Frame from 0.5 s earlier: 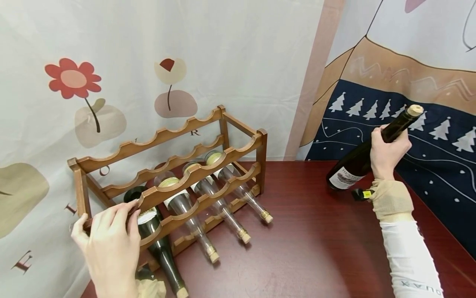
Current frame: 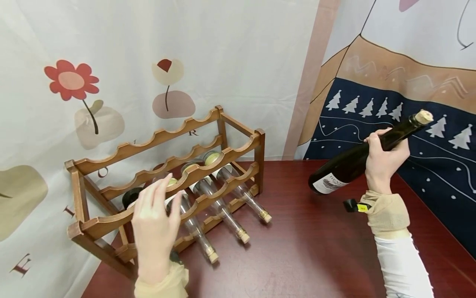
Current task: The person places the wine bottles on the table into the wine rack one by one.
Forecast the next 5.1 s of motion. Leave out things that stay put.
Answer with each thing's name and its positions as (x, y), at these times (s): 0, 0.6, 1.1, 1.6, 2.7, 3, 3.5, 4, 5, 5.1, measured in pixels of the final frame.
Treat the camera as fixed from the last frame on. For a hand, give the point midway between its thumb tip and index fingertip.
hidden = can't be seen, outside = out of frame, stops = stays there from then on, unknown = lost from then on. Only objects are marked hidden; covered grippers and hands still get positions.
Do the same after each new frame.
dark green wine bottle with white label: (361, 157) (351, 174) (342, 186) (340, 190) (324, 196) (324, 196) (324, 196) (319, 196) (295, 188) (294, 187)
left hand: (168, 183) (227, 181) (240, 187) (256, 193) (278, 208) (279, 210) (277, 210) (273, 211) (249, 202) (248, 201)
right hand: (371, 132) (365, 150) (361, 164) (360, 168) (341, 175) (342, 176) (345, 176) (342, 175) (314, 181) (314, 185)

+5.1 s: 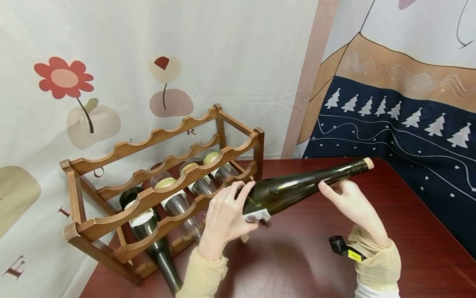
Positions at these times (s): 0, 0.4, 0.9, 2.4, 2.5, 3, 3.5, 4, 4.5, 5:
dark green wine bottle with white label: (295, 188) (289, 187) (285, 188) (283, 200) (282, 199) (286, 197) (291, 193) (295, 187) (296, 184) (296, 181)
left hand: (248, 202) (246, 202) (243, 201) (249, 204) (249, 203) (254, 204) (227, 184) (190, 176) (182, 175) (182, 176)
right hand: (314, 185) (312, 199) (308, 182) (311, 197) (311, 196) (316, 196) (320, 195) (324, 194) stops

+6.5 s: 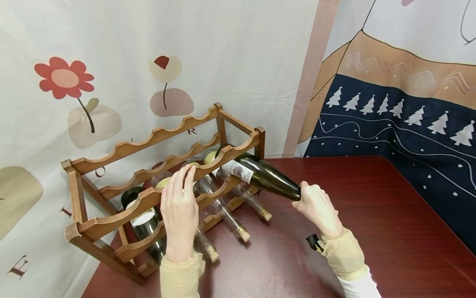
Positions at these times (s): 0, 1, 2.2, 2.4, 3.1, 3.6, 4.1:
dark green wine bottle with white label: (268, 176) (251, 171) (236, 159) (234, 158) (229, 157) stops
right hand: (294, 199) (269, 201) (251, 188) (250, 185) (243, 180) stops

